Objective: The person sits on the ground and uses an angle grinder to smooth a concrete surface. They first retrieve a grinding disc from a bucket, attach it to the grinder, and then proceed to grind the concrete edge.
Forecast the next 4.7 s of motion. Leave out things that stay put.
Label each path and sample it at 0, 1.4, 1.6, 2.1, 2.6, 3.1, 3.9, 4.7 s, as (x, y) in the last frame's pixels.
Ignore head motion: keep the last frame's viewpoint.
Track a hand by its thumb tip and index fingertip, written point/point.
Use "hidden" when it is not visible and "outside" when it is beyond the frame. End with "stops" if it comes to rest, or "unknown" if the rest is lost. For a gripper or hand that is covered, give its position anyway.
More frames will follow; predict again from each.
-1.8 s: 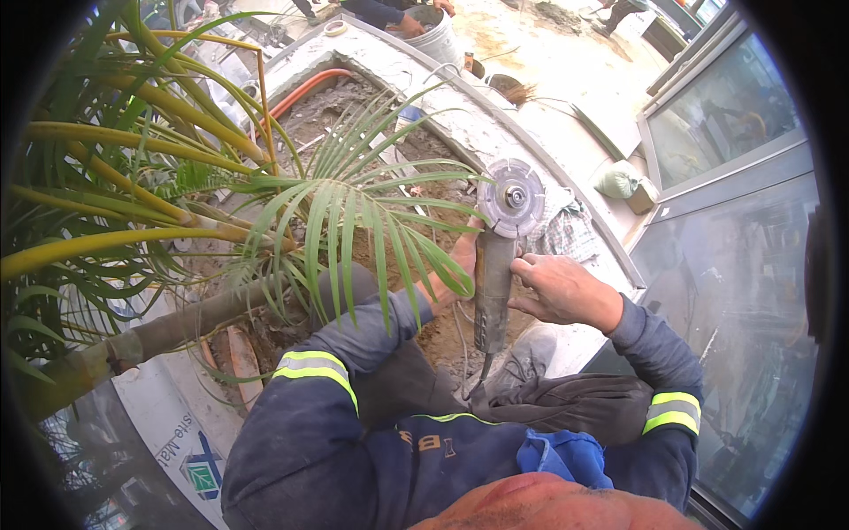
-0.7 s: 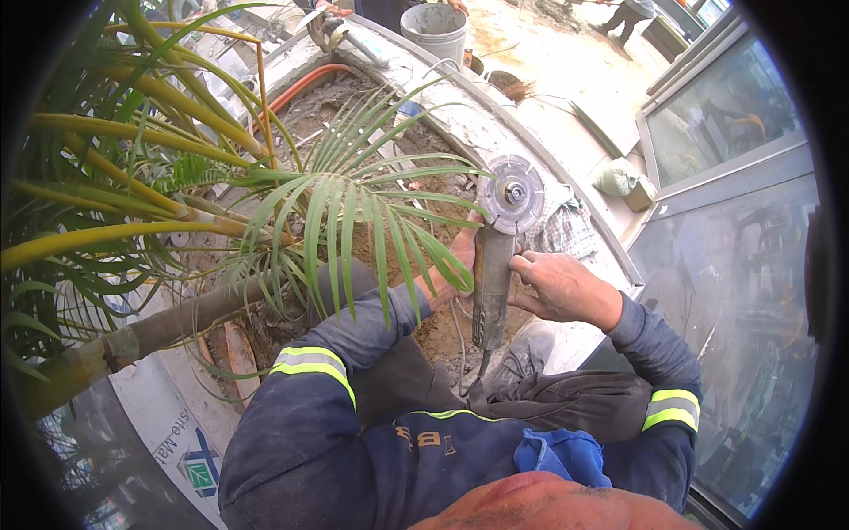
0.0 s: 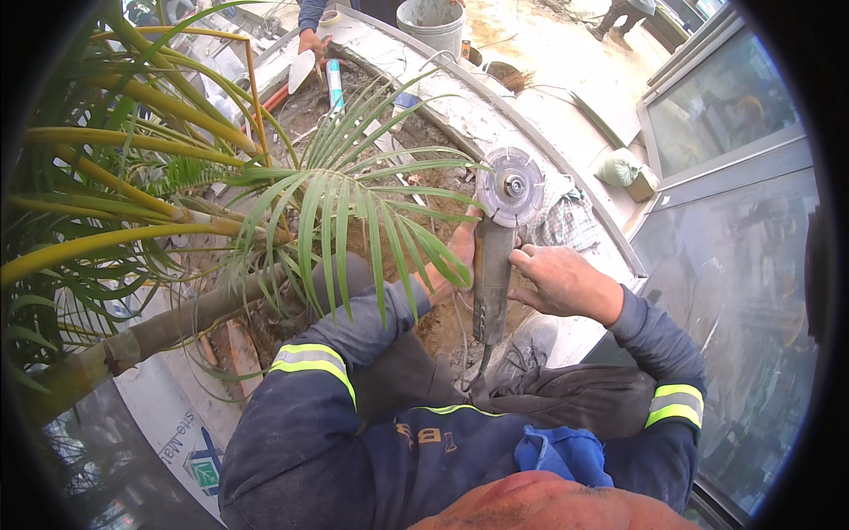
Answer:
right hand: (516, 298)/(524, 268) (511, 303)/(518, 272) (514, 299)/(520, 268) (512, 296)/(518, 270) (525, 199)/(539, 184) (523, 214)/(524, 196) (529, 220)/(522, 199) (529, 219)/(523, 196)

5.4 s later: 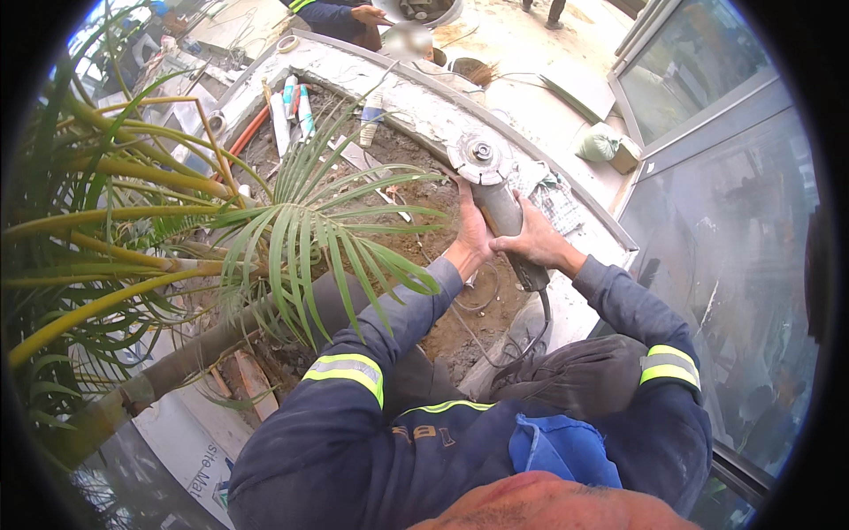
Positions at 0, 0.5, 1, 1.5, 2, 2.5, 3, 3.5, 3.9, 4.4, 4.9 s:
angle grinder: (504, 220) (585, 257) (582, 260) (584, 239) (584, 239) (584, 239) (584, 239) (584, 239) (584, 239) (584, 239) hidden
grey segmented cutting disc: (480, 155) (588, 207) (593, 227) (602, 222) (602, 222) (602, 222) (602, 222) (602, 222) (602, 222) (602, 222) hidden
white plastic bucket: (419, 9) (419, 9) (419, 9) (419, 9) (419, 9) (419, 9) (409, 45) (418, 90) (429, 111) (446, 122) (454, 124)
metal grinder lock nut: (482, 151) (591, 206) (595, 224) (609, 216) hidden hidden hidden hidden hidden hidden hidden
yellow tape measure: hidden hidden hidden hidden hidden hidden hidden (461, 61) (456, 73) (461, 84) (479, 75)
left hand: (456, 178)/(502, 176) (479, 215)/(483, 228) (483, 119)/(471, 126) (475, 118)/(455, 124) outside/(300, 1) (348, 37)/(322, 49) (419, 3)/outside (483, 99)/(468, 92) (493, 120)/(488, 116) (516, 153)/(508, 144) (470, 88)/(448, 61)
right hand: (498, 243)/(512, 198) (581, 264)/(593, 260) (571, 270)/(594, 266) (557, 215)/(573, 194) (519, 174)/(530, 163) (521, 173)/(529, 160) (524, 176)/(538, 166) (530, 178)/(540, 166) (528, 181)/(539, 170) (535, 29)/(512, 36) (503, 35)/(491, 26)

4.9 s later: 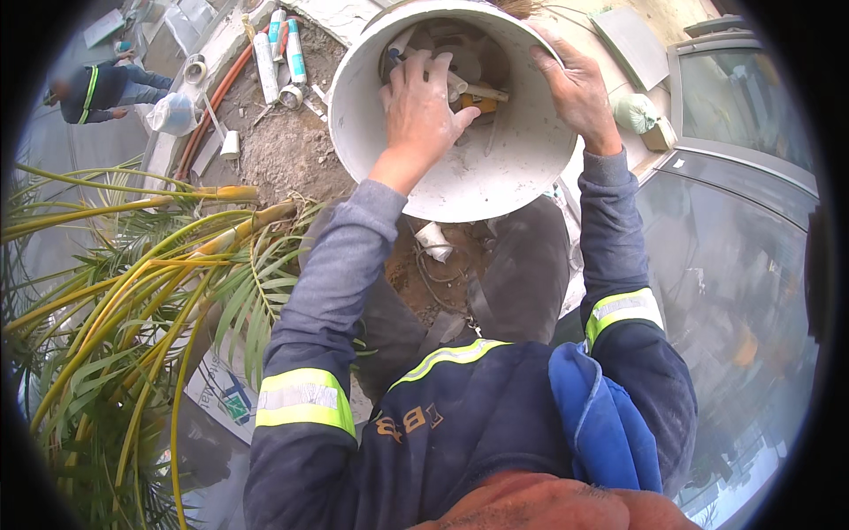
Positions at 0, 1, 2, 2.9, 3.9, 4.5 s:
white plastic bucket: (455, 106) (448, 104) (440, 109) stops
yellow tape measure: (483, 102) (488, 110) (511, 109) (508, 103) (517, 102) (510, 102)
left hand: (471, 105)/(449, 64) (489, 193)/(490, 186) (484, 148)/(483, 140) (394, 118)/(393, 115) (428, 89)/(422, 86) (470, 80)/(475, 77)

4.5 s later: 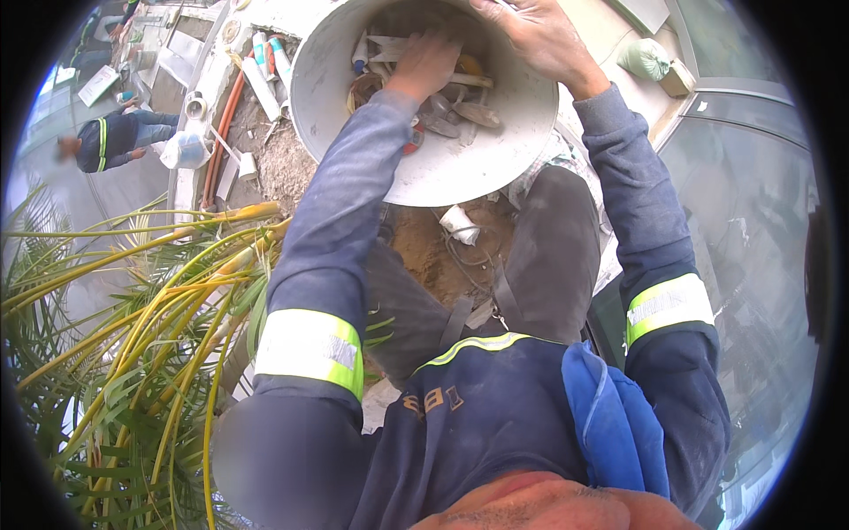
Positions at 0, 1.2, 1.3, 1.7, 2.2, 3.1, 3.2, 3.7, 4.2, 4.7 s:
white plastic bucket: (423, 93) (405, 78) (404, 78) (406, 81) (404, 79) (417, 74) (423, 74) (443, 67) stops
yellow tape measure: (467, 66) hidden hidden (432, 69) (426, 72) (421, 68) (421, 68) (436, 61) hidden hidden
red and grey abrasive disc: (410, 136) (372, 129) (369, 129) (370, 129) (370, 129) (361, 118) (364, 118) hidden hidden hidden
left hand: (447, 55)/(452, 51) (447, 70)/(420, 14) (480, 97)/(463, 56) (370, 50)/(345, 29) (260, 53)/(293, 73) (312, 23)/(322, 28) (318, 23)/(331, 28) (342, 20)/(330, 19) (356, 9)/(352, 6) (339, 11)/(333, 16)
right hand: (474, 1)/outside outside outside outside outside outside (480, 26)/outside (427, 118)/(401, 68) (453, 57)/(420, 40) (513, 15)/(511, 8)

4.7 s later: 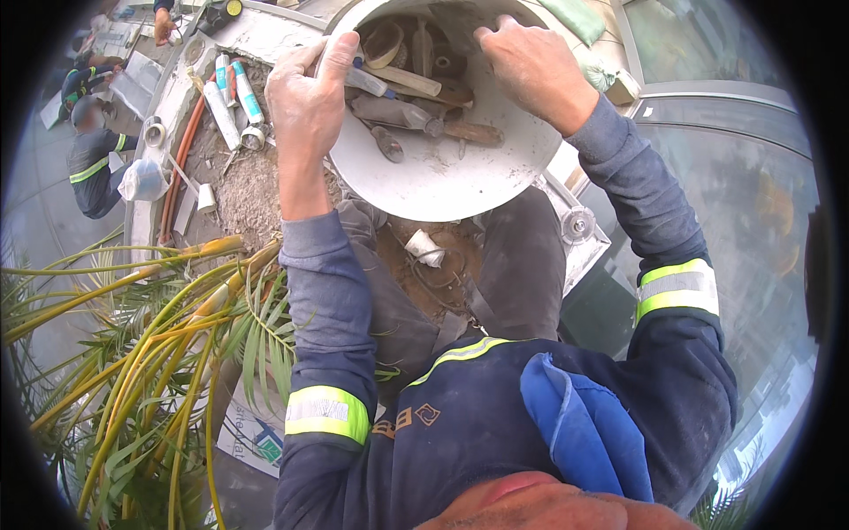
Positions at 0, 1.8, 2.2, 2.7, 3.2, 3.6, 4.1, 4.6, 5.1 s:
white plastic bucket: (444, 99) (460, 116) (458, 107) (454, 107) (455, 115) (462, 110) (447, 89) (341, 83) (342, 78)
yellow segmented cutting disc: hidden hidden hidden hidden (401, 106) (388, 121) (465, 106) (567, 100) (511, 77)
left hand: (355, 37)/(337, 40) (356, 43)/(345, 45) (376, 36)/(362, 38) (366, 38)/(351, 45) (365, 31)/(357, 36) (387, 34)/(377, 34) (355, 17)/(350, 13) (244, 72)/(252, 68) (249, 53)/(248, 61)
right hand: (501, 52)/(500, 45) (480, 81)/(480, 60) (357, 119)/(352, 115) (357, 111)/(349, 108) (416, 105)/(404, 99) (405, 125)/(392, 93) (399, 109)/(389, 92) (595, 107)/(580, 98) (524, 84)/(504, 64)

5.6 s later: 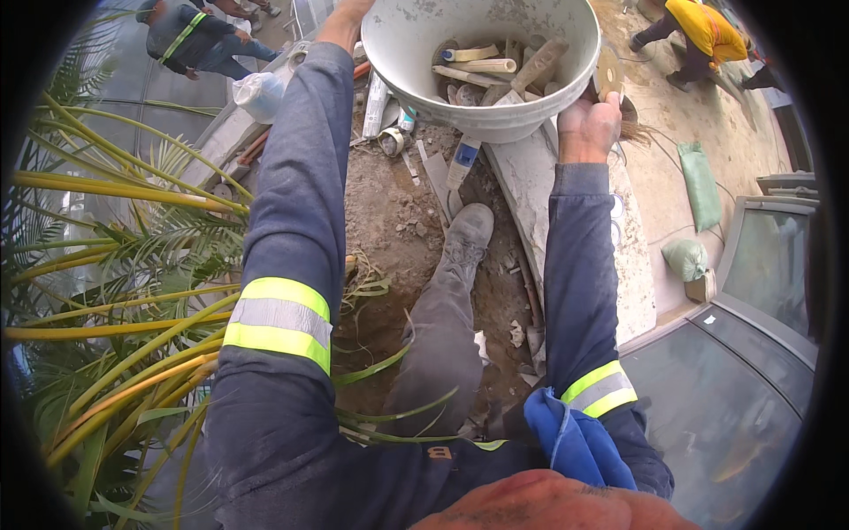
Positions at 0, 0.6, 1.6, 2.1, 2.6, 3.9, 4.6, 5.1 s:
angle grinder: (597, 425) (597, 425) (597, 425) (586, 427) (568, 446) (467, 482) (463, 466) (472, 442)
grey segmented cutting disc: (607, 408) (607, 408) (607, 408) (603, 404) (611, 413) (511, 427) (520, 394) (595, 393)
white plastic bucket: (480, 56) (457, 64) stops
yellow segmented cutting disc: (606, 73) (583, 302) (562, 350) (562, 350) (562, 350) hidden hidden hidden
metal grinder lock nut: (609, 409) (609, 409) (609, 409) (604, 404) (613, 415) (515, 437) (596, 428) hidden
left hand: outside (306, 38)/(334, 52) (378, 319)/(368, 304) (587, 388)/(599, 374) (538, 403)/(541, 392) (477, 394)/(525, 439) (468, 370)/(520, 423) (460, 337)/(513, 381)
right hand: (617, 93)/(603, 67) (597, 296)/(600, 298) (525, 384)/(530, 380) (564, 403)/(580, 414) (560, 418)/(572, 413) (498, 459)/(526, 443) (564, 453)/(574, 423) (603, 401)/(597, 386)

